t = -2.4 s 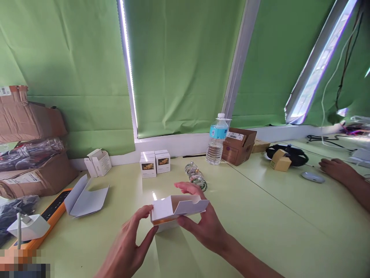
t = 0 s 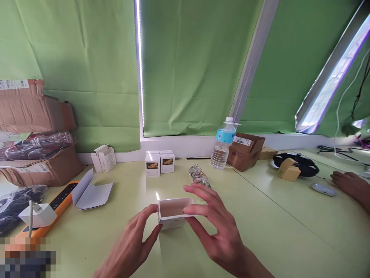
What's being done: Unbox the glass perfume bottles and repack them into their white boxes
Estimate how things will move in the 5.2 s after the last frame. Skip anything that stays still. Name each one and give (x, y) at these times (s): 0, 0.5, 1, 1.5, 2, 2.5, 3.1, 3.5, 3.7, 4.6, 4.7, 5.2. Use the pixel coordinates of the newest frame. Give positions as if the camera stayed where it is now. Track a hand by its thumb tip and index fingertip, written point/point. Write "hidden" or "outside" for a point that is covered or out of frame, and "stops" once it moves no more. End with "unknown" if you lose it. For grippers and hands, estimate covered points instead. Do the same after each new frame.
white perfume box: (173, 215) (169, 212) (169, 210) (152, 194) stops
white folded card insert: (175, 208) (169, 210) (169, 204) hidden hidden hidden hidden hidden hidden hidden hidden hidden
greenish glass perfume bottle: (202, 183) (202, 183) (202, 183) (202, 183) (203, 191) (183, 210) (175, 217) (172, 221) stops
silver bottle cap: (211, 201) (211, 201) (211, 201) (211, 201) (211, 201) (211, 201) (211, 201) hidden hidden hidden hidden (202, 207)
silver spray nozzle: hidden hidden hidden hidden hidden hidden (205, 200) (178, 206) (171, 211) stops
left hand: (157, 227)/(159, 207) (153, 223)/(152, 200) (161, 225)/(162, 211) (148, 208)/(147, 198) (143, 204)/(135, 190) (164, 228)/(163, 210) (166, 225)/(165, 213) (166, 229)/(166, 217) stops
right hand: (194, 217)/(185, 212) (184, 218)/(173, 215) (184, 216)/(175, 203) (213, 191)/(209, 181) (207, 194)/(202, 186) (188, 210)/(182, 198) (207, 202)/(205, 202) (181, 207)/(176, 201) (176, 212)/(168, 209) (174, 213)/(167, 215) (174, 213)/(167, 213) (198, 206)/(196, 203)

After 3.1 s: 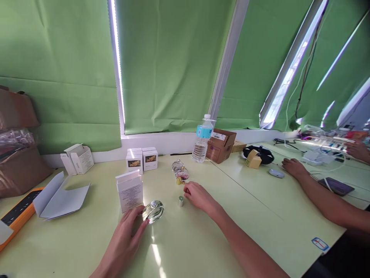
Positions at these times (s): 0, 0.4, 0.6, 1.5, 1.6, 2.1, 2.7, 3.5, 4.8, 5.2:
white perfume box: (130, 192) (130, 192) (130, 192) (130, 192) (130, 192) (130, 192) (130, 192) (130, 192) (150, 214) (149, 214)
greenish glass perfume bottle: (153, 212) (150, 216) (148, 217) (148, 218) (148, 218) (149, 215) (147, 218) (147, 219) (148, 215) (146, 217)
silver bottle cap: (181, 201) hidden hidden hidden hidden (179, 199) (142, 208) (148, 206) (160, 215) (152, 220)
silver spray nozzle: (186, 192) (158, 201) (151, 206) (151, 207) (151, 207) (153, 206) hidden hidden hidden hidden
left hand: (147, 221)/(147, 210) (147, 224)/(148, 213) (147, 224)/(148, 213) (146, 224)/(148, 212) (146, 224)/(148, 212) (146, 225)/(148, 213) (147, 225)/(148, 213) (131, 214)/(129, 196) (137, 223)/(144, 204) (137, 226)/(144, 207)
right hand: (187, 194)/(185, 194) (161, 202)/(157, 196) (155, 207)/(148, 205) (154, 207)/(147, 210) (154, 208)/(147, 209) (179, 198)/(177, 196) (153, 211)/(142, 198) (154, 221)/(156, 217) (160, 219)/(155, 207) (157, 225)/(150, 214)

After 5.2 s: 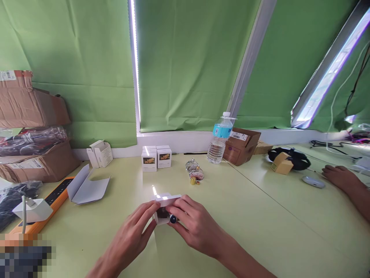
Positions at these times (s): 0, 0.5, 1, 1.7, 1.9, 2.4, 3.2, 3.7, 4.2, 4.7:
white perfume box: (164, 211) (164, 212) (165, 212) (164, 209) (164, 212) (161, 210) (162, 204) (163, 220) (166, 178) (163, 162)
silver bottle cap: (173, 219) (169, 215) (166, 212) (164, 209) (164, 212) hidden hidden hidden hidden hidden
left hand: (153, 221)/(160, 204) (153, 222)/(163, 212) (152, 221)/(161, 209) (155, 219)/(160, 211) (154, 215)/(158, 213) (151, 211)/(157, 201) (154, 218)/(157, 199) (148, 205)/(151, 202) (146, 204)/(148, 209) (146, 204)/(147, 211)
right hand: (173, 223)/(165, 211) (171, 224)/(164, 215) (176, 217)/(167, 210) (179, 219)/(168, 210) (181, 212)/(175, 201) (175, 215)/(166, 201) (172, 213)/(167, 194) (171, 221)/(164, 197) (171, 179)/(165, 166) (169, 163)/(162, 153)

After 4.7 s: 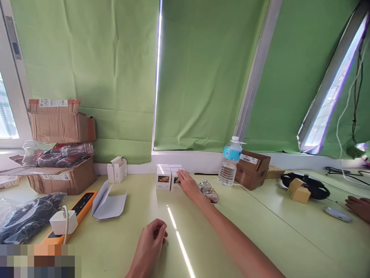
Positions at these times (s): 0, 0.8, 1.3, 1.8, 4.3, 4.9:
white perfume box: (120, 169) (120, 169) (119, 168) (132, 176) (183, 209) (183, 209)
white folded card insert: (109, 203) (109, 203) (109, 203) (109, 203) (170, 229) (194, 236)
left hand: (167, 224)/(167, 233) (152, 208)/(154, 219) (156, 212)/(148, 224) (151, 207)/(154, 216) (161, 239)/(162, 233) (191, 262)/(202, 251)
right hand: (182, 182)/(176, 173) (126, 183)/(123, 180) (111, 174)/(113, 171) (135, 188)/(129, 187) (185, 262)/(169, 237) (203, 228)/(197, 233)

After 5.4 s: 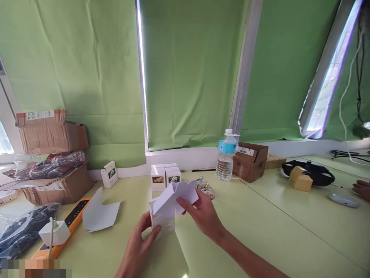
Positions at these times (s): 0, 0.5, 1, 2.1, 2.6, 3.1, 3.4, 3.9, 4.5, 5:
white perfume box: (163, 220) (164, 226) (164, 227) (163, 223) (163, 223) (163, 223) (163, 222) (163, 206) stops
white folded card insert: (175, 199) (165, 200) (165, 201) (162, 214) (162, 214) (162, 214) (162, 213) (162, 198) stops
pinkish glass perfume bottle: (208, 193) (208, 193) (208, 193) (208, 193) (208, 193) (208, 193) (206, 195) (201, 208) (190, 221) (190, 221)
gold bottle cap: (203, 201) (203, 201) (203, 201) (203, 201) (203, 201) (203, 201) (203, 201) (201, 218) (194, 233) (194, 233)
gold spray nozzle: (209, 203) (209, 203) (209, 203) (209, 203) (209, 203) (209, 203) (209, 203) (208, 220) (208, 222) (192, 207)
left hand: (160, 226)/(157, 212) (159, 231)/(157, 219) (155, 232)/(149, 209) (142, 220)/(142, 207) (137, 218)/(137, 219) (144, 223)/(141, 221) (160, 236)/(150, 221) (161, 217)/(157, 214) (172, 231)/(170, 225) (177, 231)/(176, 237)
right hand: (179, 199)/(177, 194) (169, 198)/(167, 192) (168, 200)/(166, 195) (173, 196)/(168, 193) (192, 181)/(187, 180) (214, 194)/(214, 186) (210, 199)/(209, 192) (207, 216)/(204, 209) (211, 224)/(206, 215) (195, 207)/(191, 204)

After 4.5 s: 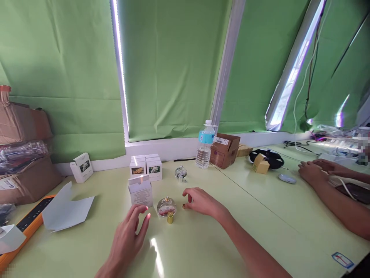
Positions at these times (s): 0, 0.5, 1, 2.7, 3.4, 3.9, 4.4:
pinkish glass perfume bottle: (166, 207) (166, 207) (166, 207) (166, 208) (158, 210) (157, 209) (154, 210)
gold bottle cap: (170, 218) (170, 218) (170, 218) (170, 218) (170, 215) (162, 191) (160, 199)
gold spray nozzle: (184, 206) (169, 194) (166, 198) (166, 197) (158, 199) (158, 196) hidden
left hand: (147, 219)/(147, 213) (152, 218)/(152, 223) (152, 219)/(153, 226) (159, 216)/(157, 205) (158, 211)/(155, 205) stops
right hand: (186, 207)/(183, 200) (171, 194)/(168, 192) (166, 198)/(161, 200) (168, 199)/(165, 204) (167, 219)/(172, 215) (160, 198)/(158, 191) (159, 209)/(157, 199)

